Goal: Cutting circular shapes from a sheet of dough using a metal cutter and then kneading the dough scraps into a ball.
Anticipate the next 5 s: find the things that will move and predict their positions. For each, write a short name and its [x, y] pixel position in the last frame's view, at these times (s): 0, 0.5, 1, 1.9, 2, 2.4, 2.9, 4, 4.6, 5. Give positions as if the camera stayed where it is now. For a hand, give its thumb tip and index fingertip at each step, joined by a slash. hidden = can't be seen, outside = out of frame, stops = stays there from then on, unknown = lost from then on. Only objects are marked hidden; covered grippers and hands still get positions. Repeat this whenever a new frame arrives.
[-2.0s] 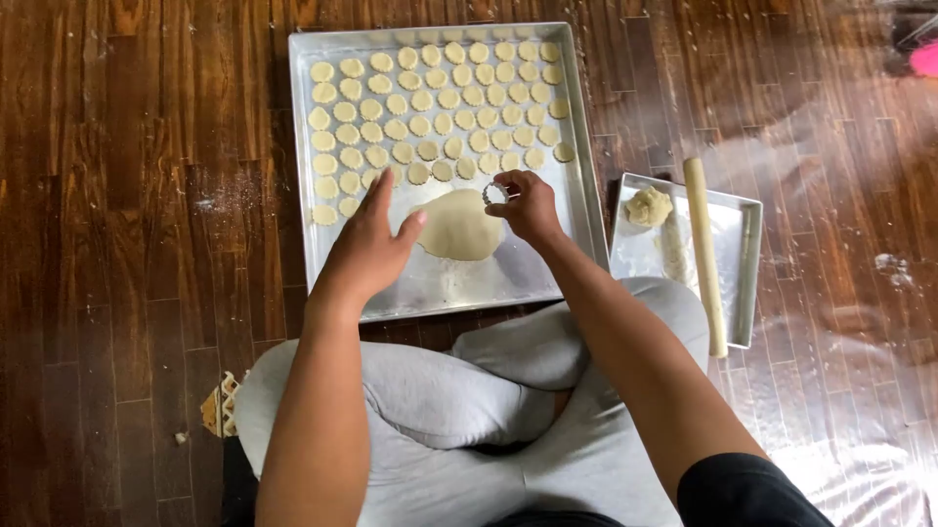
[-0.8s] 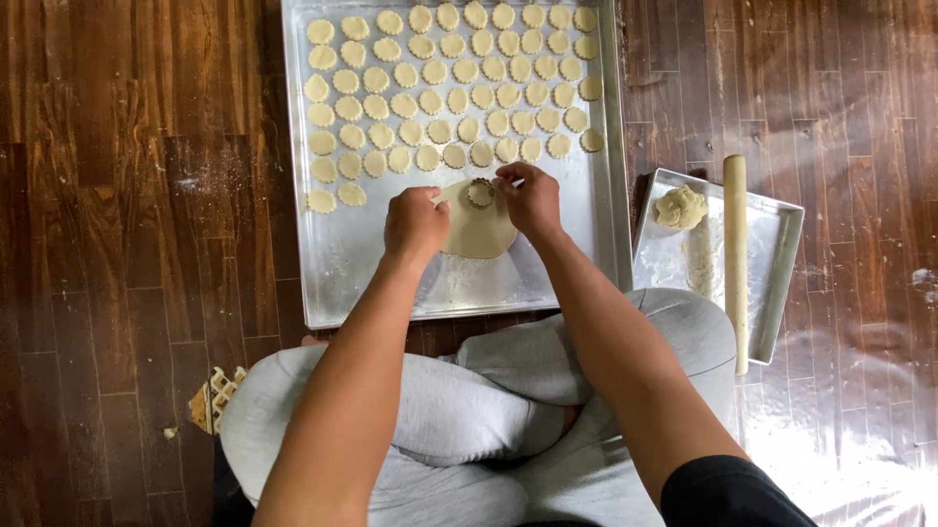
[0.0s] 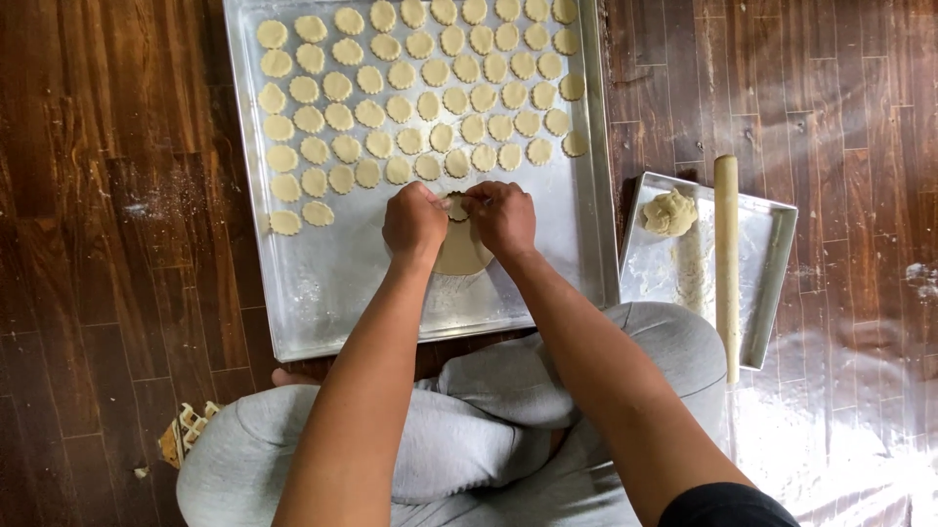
small round fluted metal cutter: [457, 206] [459, 212] [457, 209] [455, 211] [456, 211] [471, 211] [478, 231] stops
left hand: [442, 203]/[437, 209] [443, 208]/[438, 210] [441, 209]/[445, 212] [437, 209]/[445, 221] [439, 210]/[446, 216] [448, 205]/[457, 207] [453, 227]/[460, 227] [464, 231]/[448, 233] [456, 226]/[456, 233] [459, 230]/[458, 234]
right hand: [471, 207]/[470, 202] [472, 207]/[468, 209] [466, 201]/[465, 200] [466, 200]/[464, 205] [465, 203]/[463, 202] [485, 208]/[482, 203] [491, 226]/[486, 219] [488, 222]/[488, 223] [491, 225]/[491, 225] [489, 217]/[486, 227]

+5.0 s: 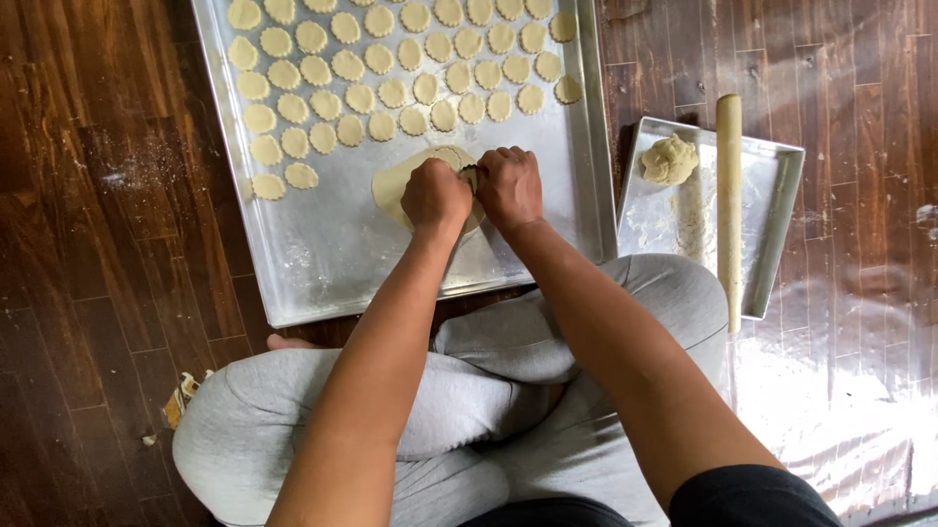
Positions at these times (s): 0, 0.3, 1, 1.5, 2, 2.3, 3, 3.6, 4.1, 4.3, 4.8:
small round fluted metal cutter: [469, 179] [470, 177] [471, 179] [468, 209] [468, 208] [469, 207] [476, 204] [468, 207] [476, 208] stops
left hand: [454, 179]/[453, 183] [458, 178]/[457, 183] [452, 178]/[456, 184] [440, 204]/[448, 215] [447, 205]/[450, 210] [452, 206]/[446, 214] [454, 203]/[450, 210] [457, 198]/[455, 201] [388, 173]/[376, 169] [367, 232]/[354, 215] [347, 230]/[302, 179]
right hand: [484, 162]/[482, 173] [486, 161]/[486, 172] [491, 169]/[485, 172] [488, 205]/[481, 200] [485, 205]/[482, 200] [486, 202]/[484, 207] [486, 215]/[489, 194] [478, 213]/[470, 209] [485, 211]/[475, 202] stops

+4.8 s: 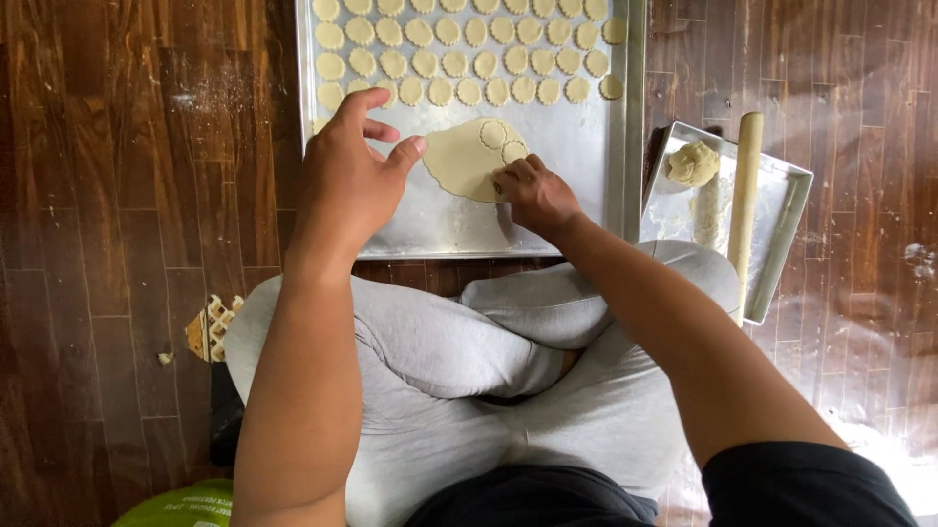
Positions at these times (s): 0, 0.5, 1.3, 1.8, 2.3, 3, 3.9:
small round fluted metal cutter: [503, 184] [523, 163] [492, 167] stops
left hand: [415, 148]/[383, 96] [406, 131]/[371, 85] [411, 126]/[372, 79] [410, 133]/[373, 81] [412, 136]/[376, 84] [420, 139]/[381, 79] [422, 142]/[380, 81]
right hand: [509, 189]/[498, 176] [518, 177]/[525, 146] [492, 181]/[486, 150] [544, 148]/[536, 128] [492, 188]/[489, 153] [489, 178]/[482, 153] [496, 172]/[484, 162]

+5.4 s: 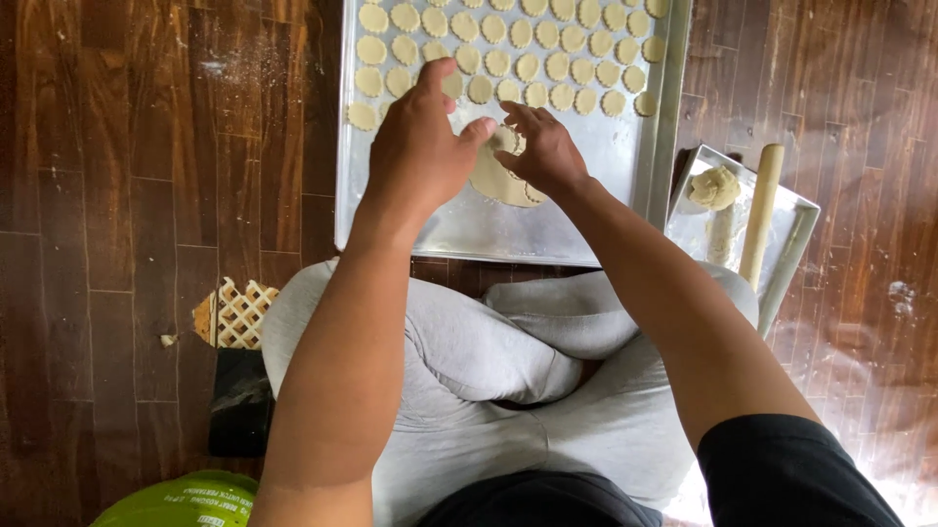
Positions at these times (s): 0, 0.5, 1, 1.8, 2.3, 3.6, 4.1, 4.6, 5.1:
small round fluted metal cutter: [504, 141] [504, 138] hidden hidden hidden [489, 168] [490, 166] [493, 165] [511, 139]
right hand: [503, 159]/[506, 103] [495, 154]/[499, 103] [497, 144]/[497, 131] [494, 146]/[491, 134] [505, 147]/[500, 137] [490, 180]/[479, 159] [485, 174]/[481, 163] [486, 173]/[482, 153] [507, 156]/[518, 109]

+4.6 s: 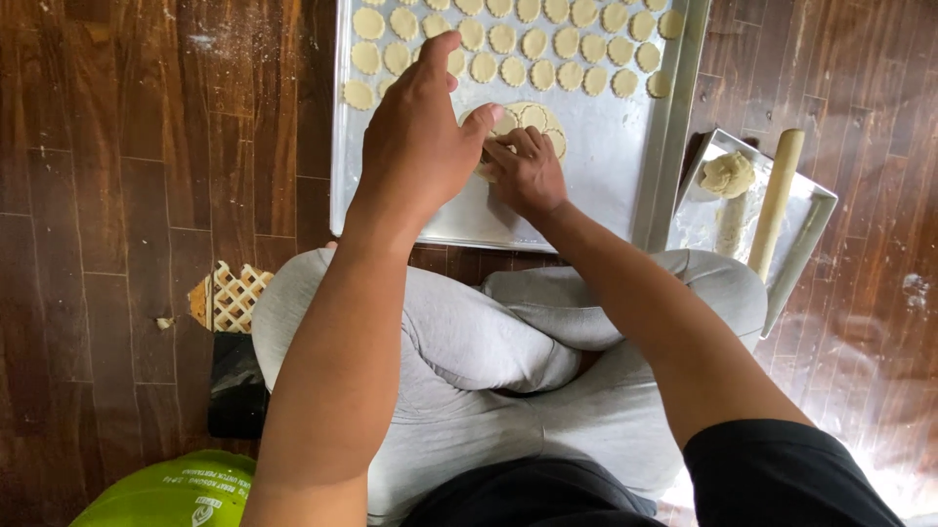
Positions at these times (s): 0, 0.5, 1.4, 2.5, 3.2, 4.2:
small round fluted metal cutter: [494, 154] [513, 126] [492, 137] hidden hidden hidden
right hand: [487, 162]/[483, 140] [509, 144]/[521, 95] [482, 147]/[475, 120] [481, 139]/[478, 122] [469, 130]/[473, 118] [466, 115]/[481, 129]

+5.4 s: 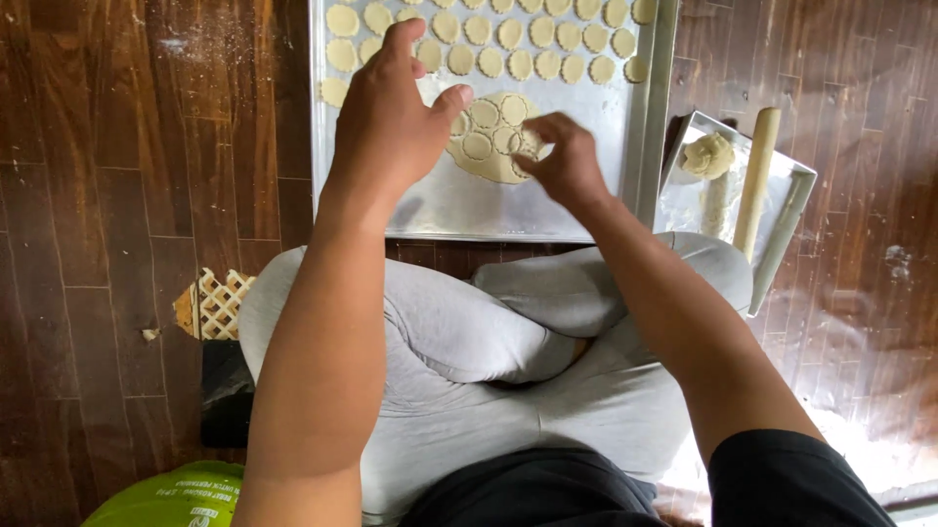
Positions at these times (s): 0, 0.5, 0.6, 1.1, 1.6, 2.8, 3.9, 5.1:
small round fluted metal cutter: [523, 145] [502, 165] [503, 165] [493, 164] stops
left hand: [459, 96]/[416, 26] [462, 96]/[421, 29] [464, 98]/[424, 34] [465, 155]/[456, 143] [475, 167]/[471, 164] [470, 167]/[467, 171] [467, 166]/[462, 169] [467, 168]/[469, 177]
right hand: [518, 160]/[526, 128] [503, 183]/[498, 139] [503, 182]/[499, 140] [524, 157]/[521, 145] [510, 159]/[507, 154] [509, 157]/[504, 160] [506, 150]/[506, 161] [503, 144]/[510, 161]

